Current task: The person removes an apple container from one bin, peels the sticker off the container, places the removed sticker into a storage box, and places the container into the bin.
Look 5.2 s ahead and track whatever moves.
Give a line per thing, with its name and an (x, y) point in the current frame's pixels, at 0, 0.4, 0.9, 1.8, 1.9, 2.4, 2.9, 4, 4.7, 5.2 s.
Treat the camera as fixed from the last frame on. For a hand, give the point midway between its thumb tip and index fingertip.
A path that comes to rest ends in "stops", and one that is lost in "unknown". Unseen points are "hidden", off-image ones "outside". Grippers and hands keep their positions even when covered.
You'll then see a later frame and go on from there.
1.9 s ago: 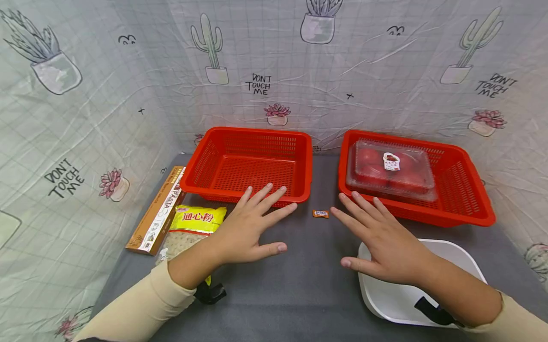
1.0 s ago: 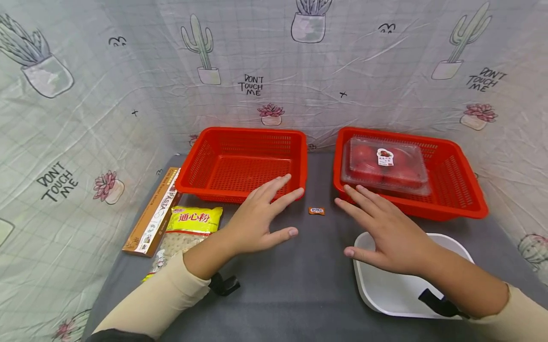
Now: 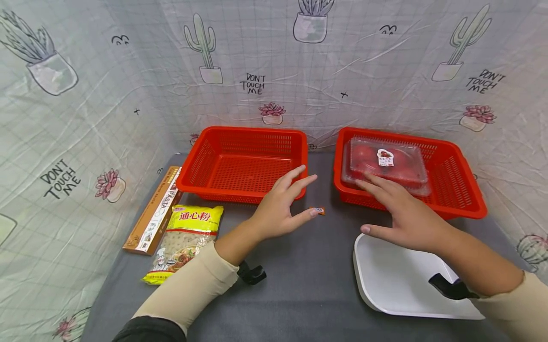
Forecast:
left hand: (316, 193) (328, 193) (342, 192) (350, 179) (350, 178) (347, 179) stops
right hand: (358, 207) (369, 200) (379, 196) (403, 173) (405, 171) (415, 157) (420, 150) (426, 151) (419, 160) unknown

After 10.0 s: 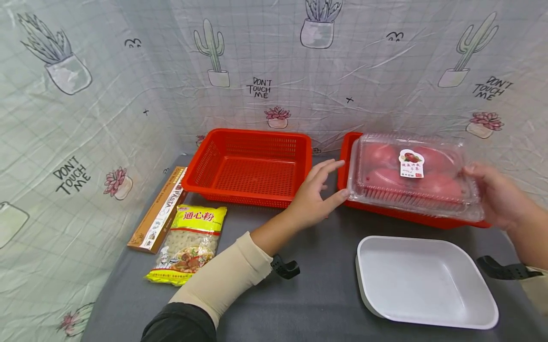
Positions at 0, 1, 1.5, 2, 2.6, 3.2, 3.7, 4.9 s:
clear plastic container of red apples: hidden hidden hidden (335, 227) (309, 245) (286, 257) (274, 266) (271, 272)
white sticker with red fruit picture: hidden hidden hidden (335, 216) (310, 233) (285, 246) (275, 256) (270, 263)
left hand: (345, 177) (311, 189) (287, 193) (271, 207) (255, 222) (241, 232) (233, 243) (234, 254)

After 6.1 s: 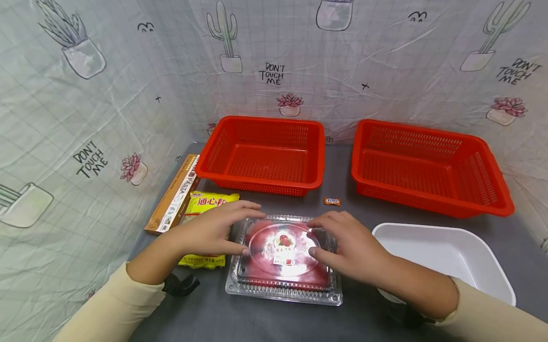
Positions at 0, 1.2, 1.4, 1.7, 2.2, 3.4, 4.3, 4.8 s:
right hand: (307, 240) (284, 249) (284, 249) (285, 246) (285, 241) stops

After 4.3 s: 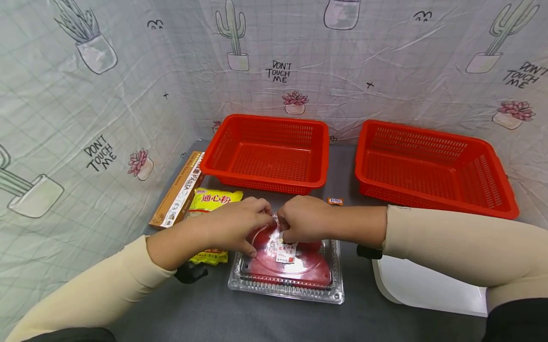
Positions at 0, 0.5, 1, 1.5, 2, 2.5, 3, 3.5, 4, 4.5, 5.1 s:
white sticker with red fruit picture: (286, 250) (286, 250) (302, 242) (346, 228) (375, 235) (402, 234) (421, 250) (433, 268) (433, 288) (423, 281) (423, 281)
left hand: (263, 242) (262, 243) (265, 242) (263, 240) (260, 238) (257, 235) (254, 230) stops
right hand: (287, 236) (288, 238) (309, 231) (353, 220) (381, 226) (412, 225) (425, 244) (433, 261) (433, 276) (421, 268) (419, 270)

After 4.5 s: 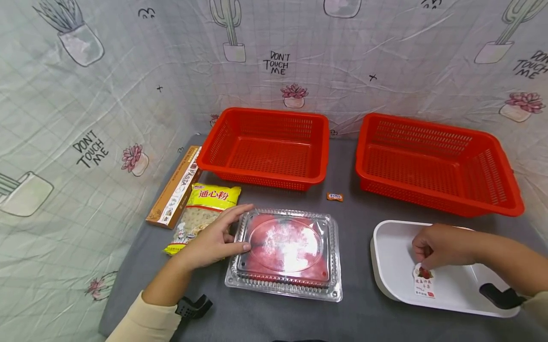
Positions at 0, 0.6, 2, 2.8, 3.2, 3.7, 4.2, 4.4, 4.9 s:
right hand: (422, 267) (420, 269) (370, 240) (334, 230) (331, 230) (321, 241) (322, 239) (323, 239) (329, 234)

